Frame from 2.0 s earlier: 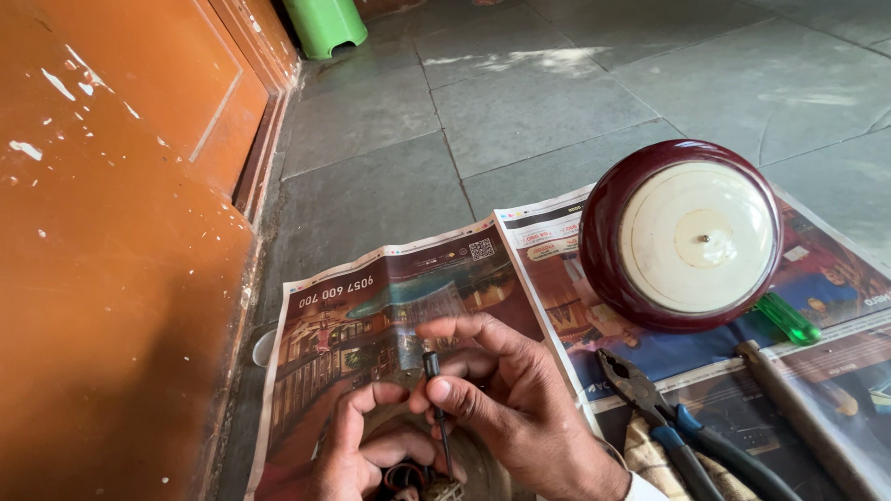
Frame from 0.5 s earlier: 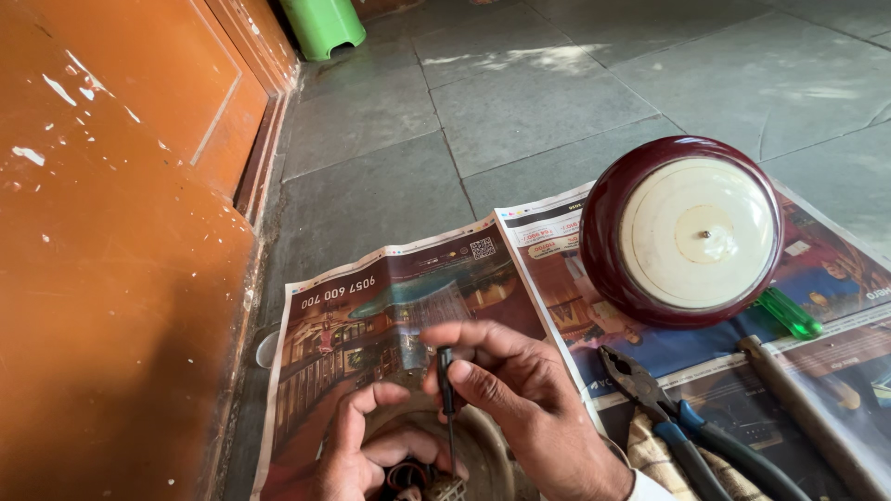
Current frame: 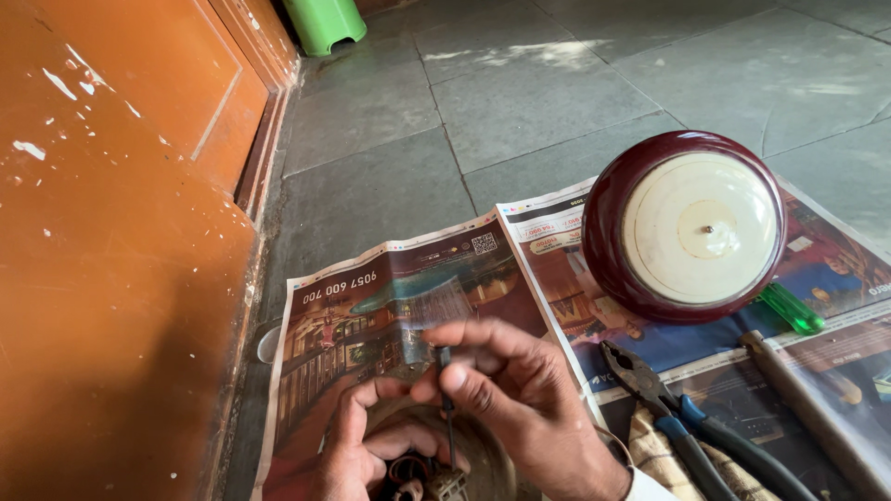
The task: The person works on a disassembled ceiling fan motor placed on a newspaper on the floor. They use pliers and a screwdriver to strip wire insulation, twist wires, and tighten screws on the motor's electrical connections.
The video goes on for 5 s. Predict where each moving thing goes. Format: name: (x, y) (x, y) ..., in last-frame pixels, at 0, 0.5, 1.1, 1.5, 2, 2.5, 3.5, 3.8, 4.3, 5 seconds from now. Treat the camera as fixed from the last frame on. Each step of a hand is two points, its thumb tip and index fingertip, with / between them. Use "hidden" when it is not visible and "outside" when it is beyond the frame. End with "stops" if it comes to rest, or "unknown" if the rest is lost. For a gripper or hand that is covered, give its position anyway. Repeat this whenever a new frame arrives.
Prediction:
small black screwdriver: (447, 397) (443, 400) (451, 399) (453, 400) (446, 407) (446, 410) (441, 419) (437, 409) (429, 409) (433, 426)
left hand: (397, 416)/(410, 383) (378, 403)/(412, 386) (422, 439)/(413, 387) (367, 390)/(408, 390) (346, 395)/(410, 390) (343, 392)/(411, 386) (351, 391)/(413, 385) (352, 396)/(417, 386) (344, 395)/(417, 390) (354, 396)/(422, 391)
right hand: (453, 381)/(429, 339) (444, 392)/(427, 347) (455, 373)/(432, 342) (456, 372)/(433, 346) (459, 376)/(442, 347) (454, 385)/(441, 352) (439, 404)/(434, 363) (449, 387)/(431, 362) (443, 392)/(424, 353) (434, 404)/(423, 374)

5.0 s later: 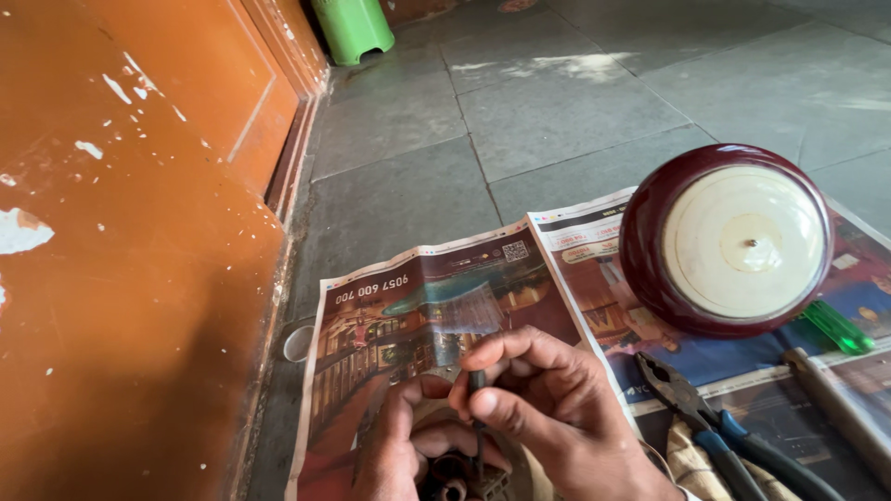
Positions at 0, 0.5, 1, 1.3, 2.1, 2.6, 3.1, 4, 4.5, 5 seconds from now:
small black screwdriver: (477, 419) (474, 413) (505, 377) (630, 314) hidden hidden hidden hidden hidden hidden
thin reddish-brown wire: hidden hidden hidden (600, 412) (600, 412) (600, 412) outside outside outside outside
small beige terminal block: (490, 483) (489, 483) (489, 483) (490, 476) outside outside outside (552, 495) (537, 497) (534, 497)
left hand: (393, 388)/(456, 387) (394, 381)/(458, 388) (393, 390)/(452, 390) outside/(463, 402) outside/(483, 460) outside outside outside/(547, 422) outside/(535, 456) outside/(535, 463)
right hand: (480, 397)/(467, 368) (488, 394)/(468, 362) (528, 350)/(509, 321) (640, 275)/(616, 255) outside outside outside outside/(598, 482) outside/(572, 479) outside/(562, 499)

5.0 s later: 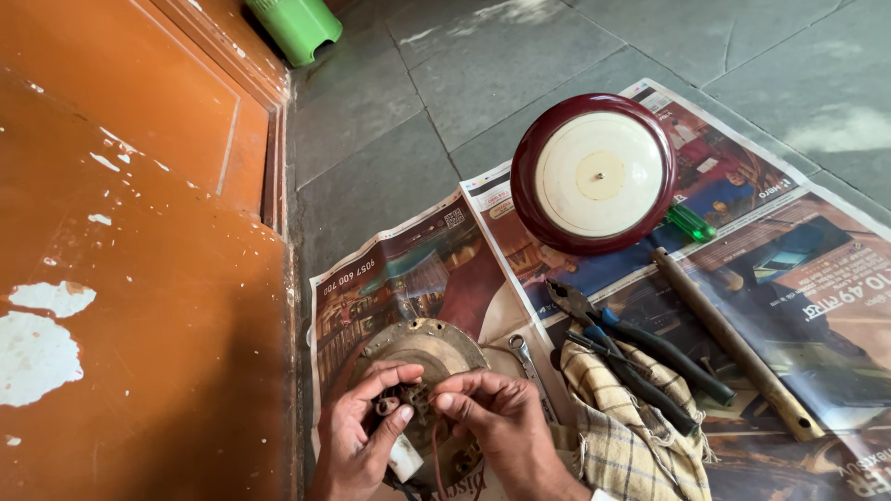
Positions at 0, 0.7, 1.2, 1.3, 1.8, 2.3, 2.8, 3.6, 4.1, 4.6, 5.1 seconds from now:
small black screwdriver: hidden hidden hidden hidden hidden hidden hidden (437, 306) (345, 365) stops
thin reddish-brown wire: (436, 427) (431, 432) (422, 432) (420, 431) (414, 434) (411, 438) (402, 425) (402, 425) hidden hidden hidden
small beige terminal block: (415, 397) (408, 399) (404, 398) (404, 396) (400, 397) (400, 398) (396, 401) (399, 406) (410, 418) (404, 412) (418, 414)
left hand: (410, 410)/(417, 376) (407, 413)/(413, 377) (402, 410)/(407, 375) (401, 410)/(407, 376) (401, 410)/(407, 376) (402, 414)/(410, 380) (396, 415)/(400, 380) (392, 424)/(386, 362) (345, 384)/(395, 367) (316, 391)/(383, 360) (336, 379)/(400, 361)
right hand: (443, 401)/(440, 395) (434, 395)/(432, 389) (431, 399)/(430, 391) (432, 399)/(430, 391) (423, 404)/(425, 394) (419, 403)/(422, 393) (502, 417)/(494, 391) (432, 287)/(430, 266) (348, 339)/(340, 325) stops

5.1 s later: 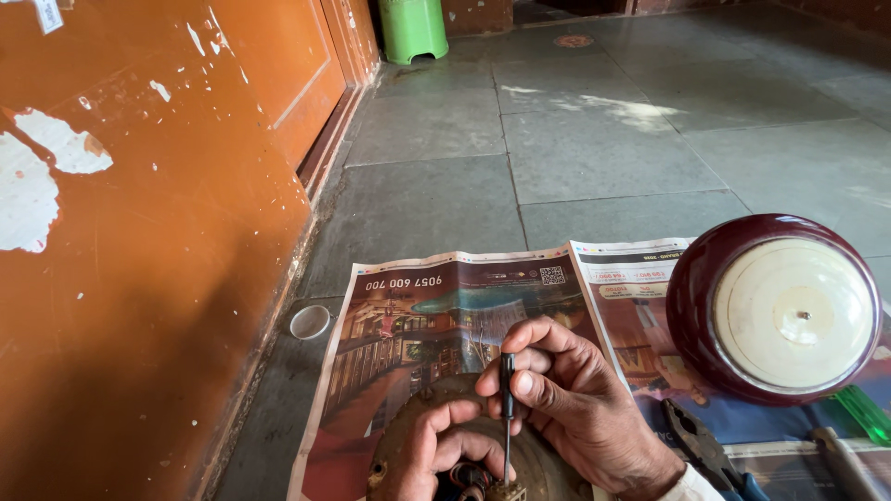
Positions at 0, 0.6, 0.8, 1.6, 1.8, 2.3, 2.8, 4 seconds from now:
left hand: (424, 404)/(489, 412) (443, 429)/(474, 406) (490, 470)/(471, 403) (426, 409)/(477, 404) (420, 415)/(469, 406) (414, 408)/(484, 404) (409, 410)/(478, 401) (409, 409)/(485, 409)

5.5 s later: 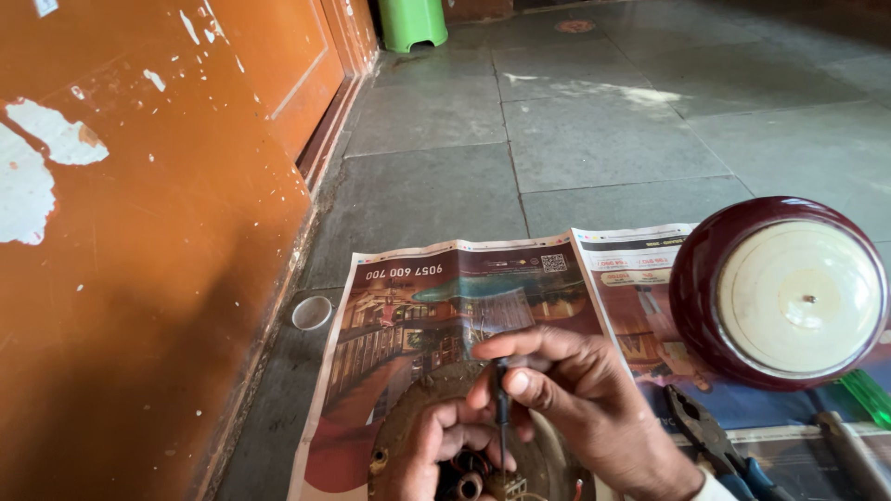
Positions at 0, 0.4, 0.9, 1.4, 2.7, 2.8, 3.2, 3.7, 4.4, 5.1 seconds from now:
small black screwdriver: (501, 409) (504, 413) (507, 412) (511, 414) (513, 414) (514, 415) (516, 413) (514, 414) (579, 332) hidden
left hand: (429, 415)/(486, 419) (466, 431)/(500, 417) (503, 485)/(489, 427) (497, 483)/(475, 442) (484, 481)/(465, 451) (489, 482)/(464, 452) (483, 480)/(466, 454) (505, 491)/(457, 451) (493, 486)/(452, 450) (493, 488)/(455, 454)
right hand: (512, 375)/(483, 359) (512, 375)/(487, 359) (515, 373)/(491, 358) (512, 386)/(512, 368) (509, 382)/(523, 366) (508, 382)/(521, 369) (516, 371)/(508, 364) (512, 382)/(502, 360) (593, 300)/(561, 294) (553, 487)/(550, 485)

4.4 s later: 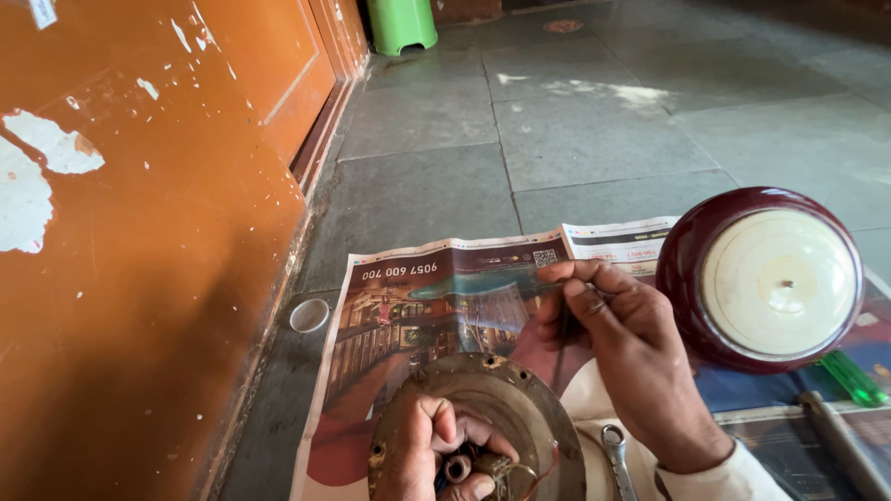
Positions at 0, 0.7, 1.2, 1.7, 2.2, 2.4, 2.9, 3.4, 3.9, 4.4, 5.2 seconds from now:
small black screwdriver: (564, 317) hidden hidden hidden hidden hidden hidden hidden hidden hidden (625, 430)
right hand: (576, 287)/(547, 282) (544, 467)/(542, 467) (538, 483)/outside (549, 468)/(558, 475) (536, 459)/(558, 473) (541, 471)/(554, 482) (535, 475)/(553, 492) (525, 469)/(538, 483) (518, 456)/(547, 496) (536, 492)/(539, 474) (587, 429)/(569, 370)

